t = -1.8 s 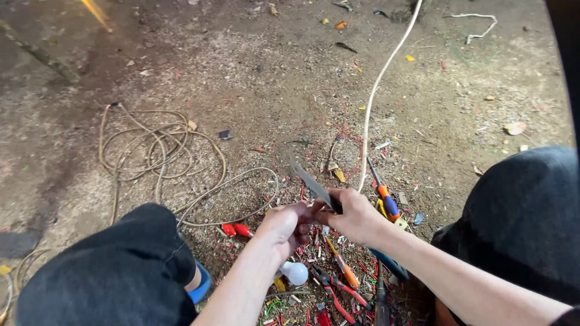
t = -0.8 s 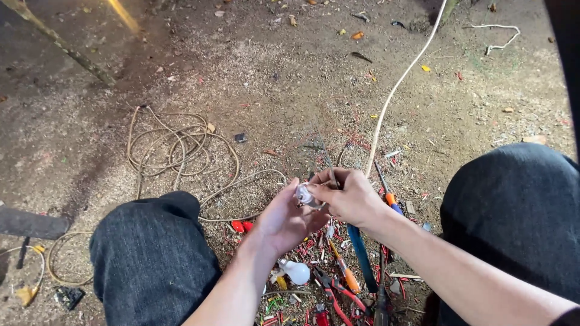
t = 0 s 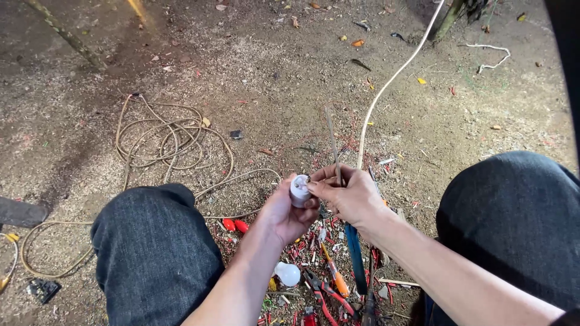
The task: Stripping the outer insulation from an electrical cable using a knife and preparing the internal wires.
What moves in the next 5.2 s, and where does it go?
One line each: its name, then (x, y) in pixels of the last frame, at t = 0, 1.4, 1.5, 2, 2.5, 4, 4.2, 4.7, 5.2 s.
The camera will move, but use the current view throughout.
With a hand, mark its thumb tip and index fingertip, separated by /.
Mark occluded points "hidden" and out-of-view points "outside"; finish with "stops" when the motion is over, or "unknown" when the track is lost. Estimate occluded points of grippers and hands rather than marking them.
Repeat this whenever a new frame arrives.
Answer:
knife with blue handle: (346, 217) (350, 216) (351, 217) (337, 191) (331, 191) (338, 188) (339, 188) (345, 193) (357, 218)
white plastic lamp socket: (300, 189) (302, 197) (304, 200) (305, 201) (309, 202) (306, 195) (306, 193) stops
white electrical cable: (372, 105) (384, 106) (387, 106) (386, 106) (390, 106) (373, 103) (371, 103) (372, 104) (376, 105)
left hand: (288, 174)/(306, 184) (285, 190)/(304, 191) (293, 193)/(308, 194) (299, 199)/(313, 196) (300, 202)/(317, 200) (284, 191)/(310, 193) (282, 187)/(307, 194) stops
right hand: (314, 186)/(317, 180) (312, 196)/(322, 192) (314, 197)/(320, 190) (317, 200)/(320, 183) (326, 197)/(324, 192) (316, 191)/(319, 198) (318, 189)/(323, 196) (319, 194)/(322, 197) (318, 195)/(324, 195)

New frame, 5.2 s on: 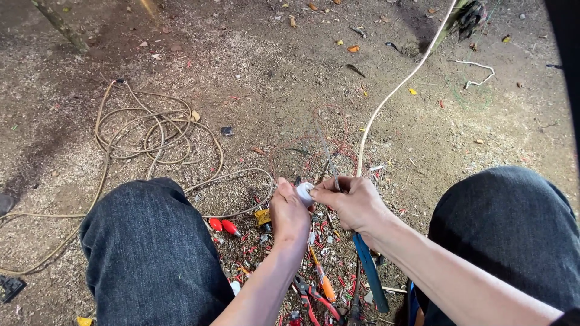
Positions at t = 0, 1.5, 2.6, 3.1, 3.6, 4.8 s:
knife with blue handle: (351, 221) (358, 226) (361, 227) (350, 224) (350, 237) (353, 222)
white plastic lamp socket: (305, 193) (308, 191) (304, 189) (304, 195) (307, 201) (317, 188)
white electrical cable: (377, 110) (382, 113) (385, 116) stops
left hand: (279, 183)/(303, 192) (289, 178)/(305, 187) (283, 170)/(306, 171) (284, 181)/(306, 182) (294, 185)/(302, 198) (307, 185)/(312, 185)
right hand: (314, 197)/(319, 196) (320, 197)/(323, 188) (309, 199)/(321, 205) (307, 201)/(321, 194) (306, 208)/(319, 201) (317, 189)/(329, 189)

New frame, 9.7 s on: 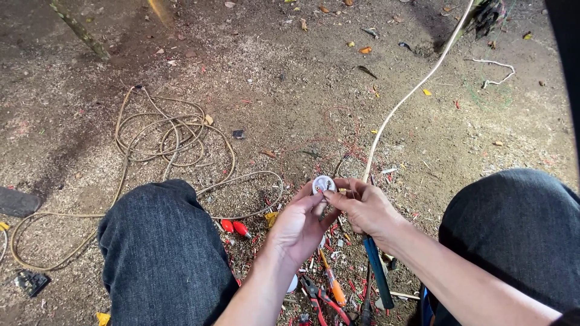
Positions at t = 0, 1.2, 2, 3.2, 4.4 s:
knife with blue handle: (365, 233) (363, 232) (360, 231) (360, 228) (339, 232)
white plastic lamp socket: (324, 187) (324, 189) (325, 193) (332, 193) (313, 198)
white electrical cable: (393, 112) (392, 114) (393, 114) (400, 113) (391, 129)
left hand: (325, 194)/(318, 178) (314, 190)/(317, 181) (317, 193)/(320, 183) (283, 198)/(283, 192) outside
right hand: (327, 196)/(335, 188) (328, 197)/(336, 191) (329, 196)/(335, 193) (337, 189)/(345, 189) (321, 199)/(319, 202)

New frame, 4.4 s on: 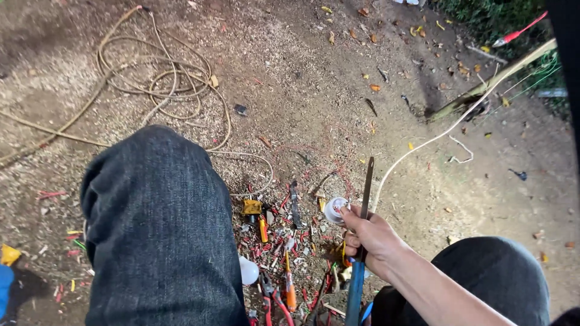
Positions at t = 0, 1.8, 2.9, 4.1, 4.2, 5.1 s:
knife with blue handle: (361, 246) (371, 241) (378, 233) (382, 264) (383, 264) (381, 256)
white plastic lamp socket: (336, 210) (347, 205) (352, 190) (356, 217) (356, 217) (356, 211)
white electrical cable: (421, 146) (433, 147) (425, 116) (447, 127) stops
right hand: (344, 211)/(342, 214) (355, 207)/(354, 208) (357, 191)/(357, 190) (355, 221)/(357, 216) (354, 222)/(360, 217) (357, 218)/(360, 216)

